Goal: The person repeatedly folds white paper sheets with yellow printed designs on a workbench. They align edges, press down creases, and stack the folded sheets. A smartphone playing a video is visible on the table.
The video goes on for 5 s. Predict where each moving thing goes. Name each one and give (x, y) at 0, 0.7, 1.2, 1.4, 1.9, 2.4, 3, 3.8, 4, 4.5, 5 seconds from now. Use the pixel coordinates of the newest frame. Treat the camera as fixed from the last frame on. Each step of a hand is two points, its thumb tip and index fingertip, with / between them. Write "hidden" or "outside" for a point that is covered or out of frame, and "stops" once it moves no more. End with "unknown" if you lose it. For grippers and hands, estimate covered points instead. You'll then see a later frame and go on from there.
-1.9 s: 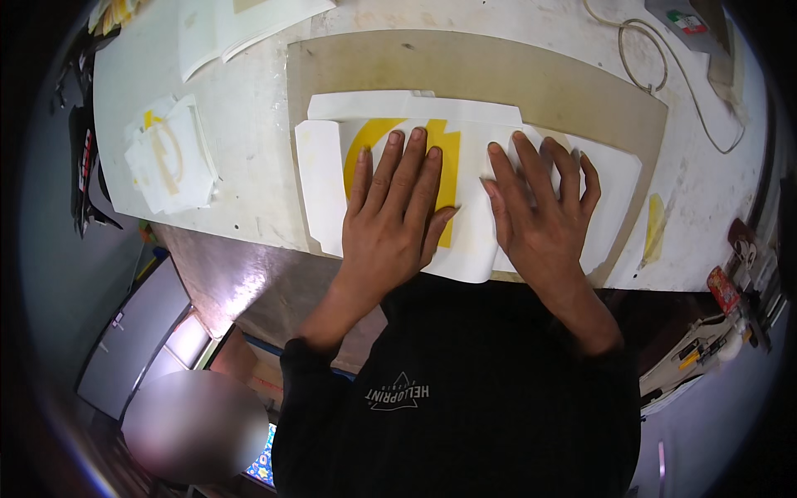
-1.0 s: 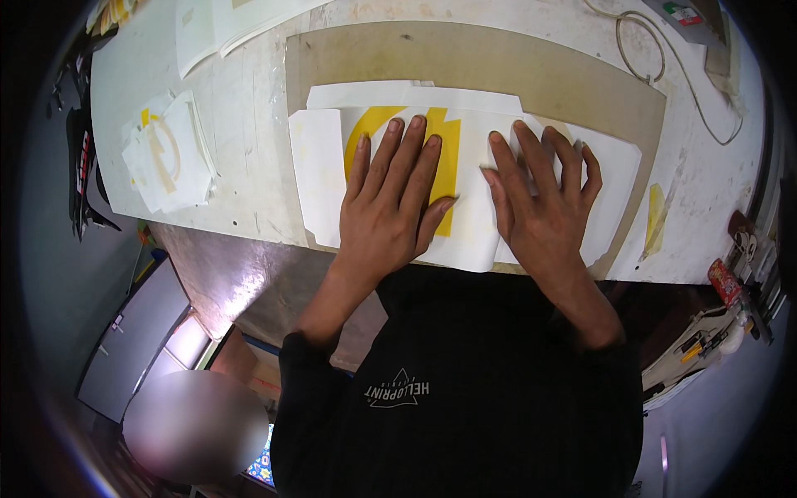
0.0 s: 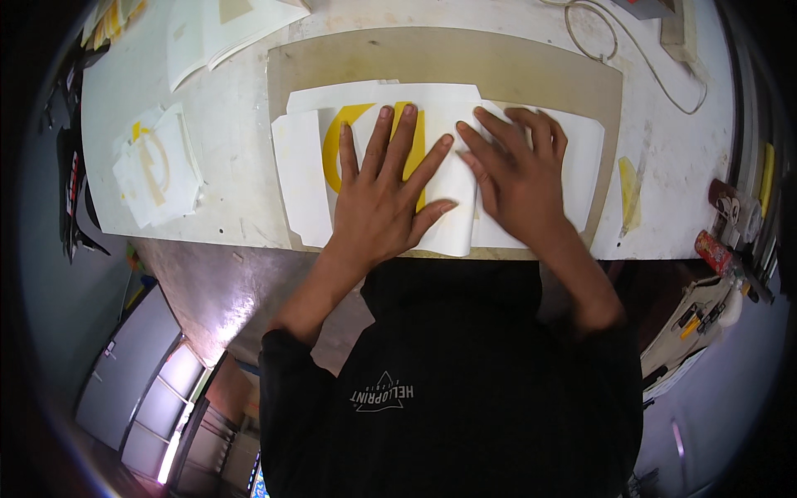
white paper sheet with yellow lightning logo: (401, 168) (399, 166) (399, 162) (401, 162) (400, 163) (401, 163) (398, 164) (400, 163) (398, 163) (389, 161) (390, 222)
yellow plastic creasing tool: (630, 193) (630, 193) (630, 193) (628, 179) (493, 220) (488, 103) (489, 249) (621, 161) (628, 182) (627, 186) (639, 203)
left hand: (450, 199)/(447, 134) (450, 195)/(447, 135) (448, 192)/(445, 130) (450, 192)/(442, 130) (467, 232)/(443, 126) (467, 235)/(446, 129) (442, 189)/(441, 126) (456, 183)/(428, 124) (480, 170)/(434, 126) (451, 160)/(435, 169) (295, 302)/(306, 301)
right hand: (465, 160)/(464, 129) (481, 208)/(482, 168) (473, 246)/(473, 202) (616, 179)/(647, 165) (503, 225)/(510, 206) (490, 107)/(498, 84) (497, 254)/(498, 240) (621, 164)/(636, 157) (631, 187)/(645, 183) (636, 191)/(649, 188) (551, 234)/(592, 178)

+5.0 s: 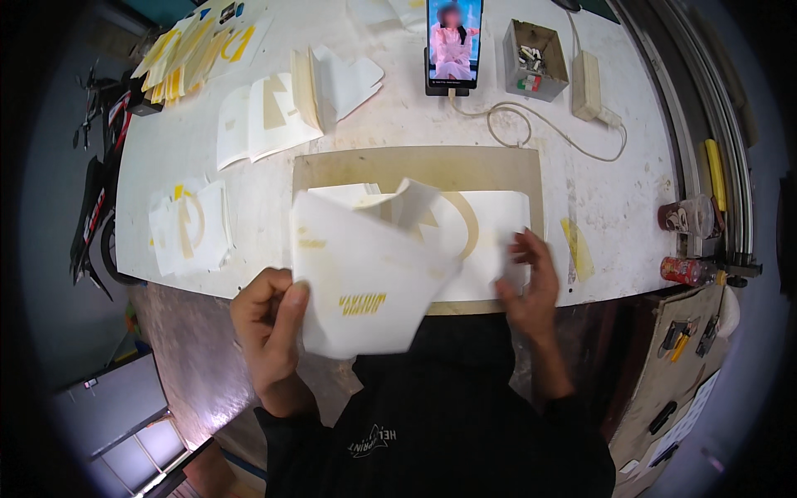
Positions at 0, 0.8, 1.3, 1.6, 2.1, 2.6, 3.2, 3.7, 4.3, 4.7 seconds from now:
white paper sheet with yellow lightning logo: (367, 271) (283, 217) (236, 113) (276, 111) stops
white paper sheet with yellow lightning logo: (473, 243) (473, 243) (473, 243) (473, 243) (473, 243) (444, 243) (434, 242) stops
left hand: (299, 285)/(305, 294) (238, 273)/(263, 241) (188, 167)/(200, 163) (228, 189)/(230, 183) (313, 221)/(312, 211) (447, 254)/(441, 245) (435, 257)/(432, 245) (436, 258)/(431, 244) (440, 257)/(433, 244) (443, 255)/(435, 244)
right hand: (493, 280)/(522, 233) (337, 222)/(337, 199) (272, 84)/(282, 81) (336, 74)/(347, 68) (409, 99)/(432, 89) (526, 191)/(526, 178) (504, 206)/(502, 193) stops

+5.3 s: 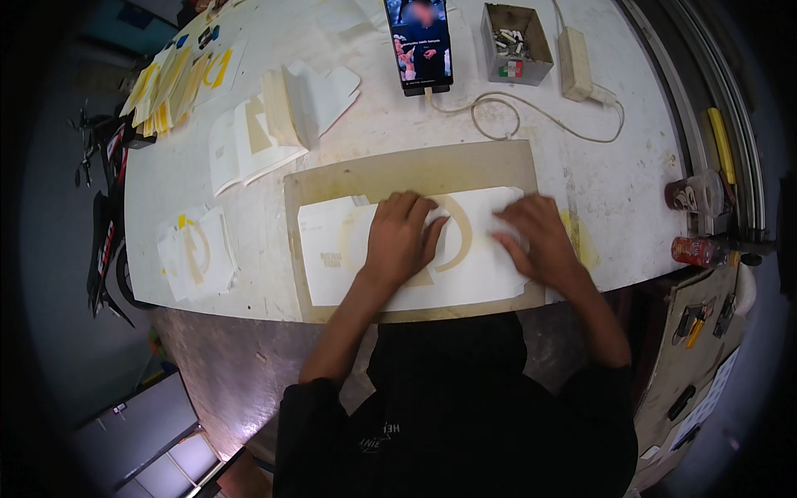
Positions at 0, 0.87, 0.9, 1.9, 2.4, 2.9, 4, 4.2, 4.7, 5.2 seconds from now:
left hand: (443, 224)/(435, 208) (477, 219)/(473, 200) (479, 217)/(475, 198) (487, 219)/(482, 201) (483, 219)/(477, 199) (472, 256)/(470, 240) stops
right hand: (497, 242)/(497, 220) (492, 306)/(492, 298) (492, 305)/(492, 297) (493, 305)/(492, 296) (487, 306)/(488, 295) (541, 271)/(546, 262) (511, 277)/(522, 263) (520, 269)/(533, 259) (517, 256)/(533, 259) (516, 257)/(533, 261)

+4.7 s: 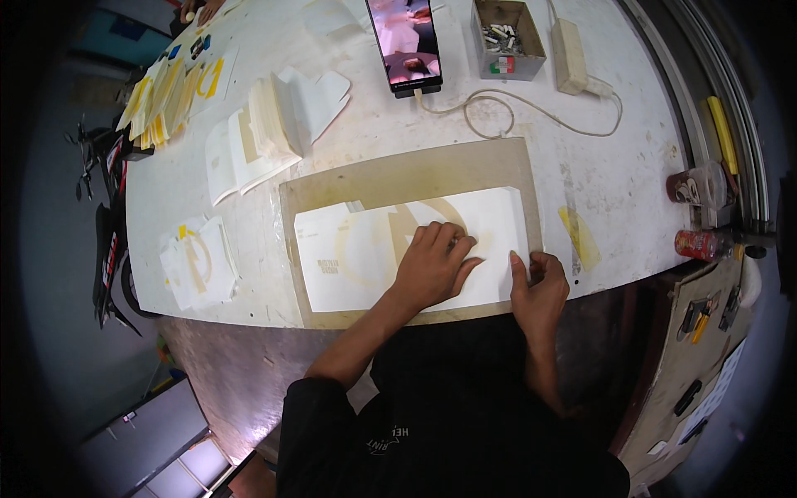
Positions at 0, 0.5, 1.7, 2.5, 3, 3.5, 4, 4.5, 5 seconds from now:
right hand: (515, 256)/(533, 258) (515, 257)/(532, 260) (509, 253)/(529, 262) (516, 262)/(518, 262) (513, 265)/(520, 259) (505, 275)/(517, 261) (504, 266)/(517, 251) (495, 202)/(492, 185) (494, 202)/(493, 186)

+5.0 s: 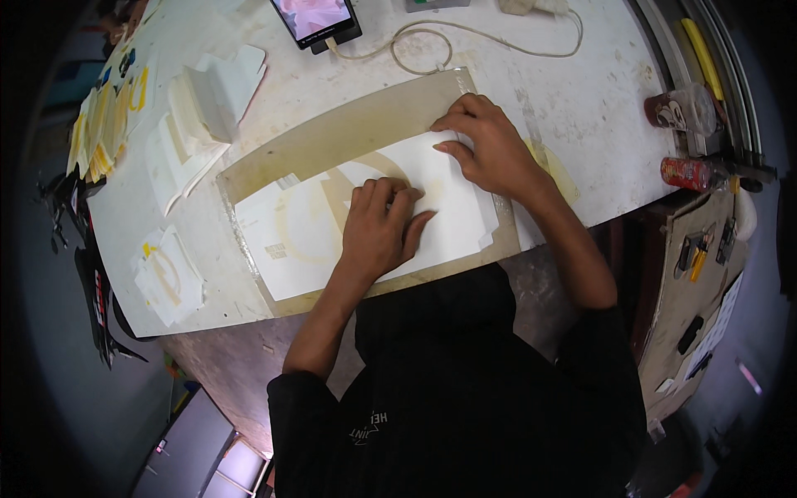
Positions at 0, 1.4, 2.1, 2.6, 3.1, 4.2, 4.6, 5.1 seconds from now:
left hand: (425, 214)/(416, 194) (432, 215)/(420, 195) (430, 215)/(420, 195) (429, 214)/(419, 195) (430, 214)/(421, 195) (402, 217)/(401, 191) (388, 205)/(385, 187) (395, 216)/(392, 208)
right hand: (442, 145)/(437, 128) (441, 147)/(434, 131) (437, 151)/(441, 130) (438, 159)/(449, 129) (459, 198)/(476, 201) (472, 213)/(479, 206) (411, 249)/(412, 224) (407, 259)/(417, 220)

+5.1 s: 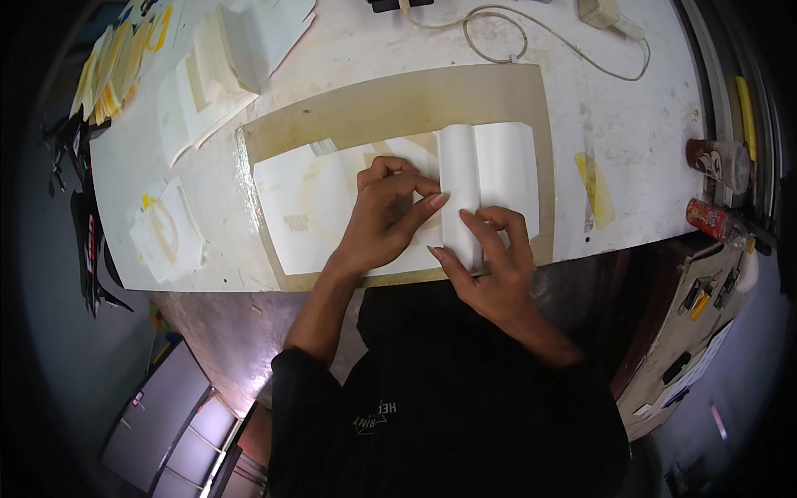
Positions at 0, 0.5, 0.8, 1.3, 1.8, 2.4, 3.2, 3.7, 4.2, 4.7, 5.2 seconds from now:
left hand: (436, 205)/(434, 195) (451, 205)/(443, 195) (455, 205)/(447, 195) (456, 205)/(446, 196) (447, 204)/(442, 197) (454, 210)/(445, 202) (445, 206)/(440, 200) (444, 205)/(439, 199) (455, 212)/(446, 203) (451, 216)/(449, 201) (432, 195)/(425, 178)
right hand: (442, 252)/(463, 214) (453, 252)/(475, 209) (457, 253)/(478, 209) (458, 253)/(477, 209) (455, 251)/(474, 208) (452, 253)/(470, 210) (460, 253)/(479, 210) (488, 231)/(501, 203) (517, 204)/(516, 190) (515, 204)/(519, 202) (442, 257)/(449, 229)

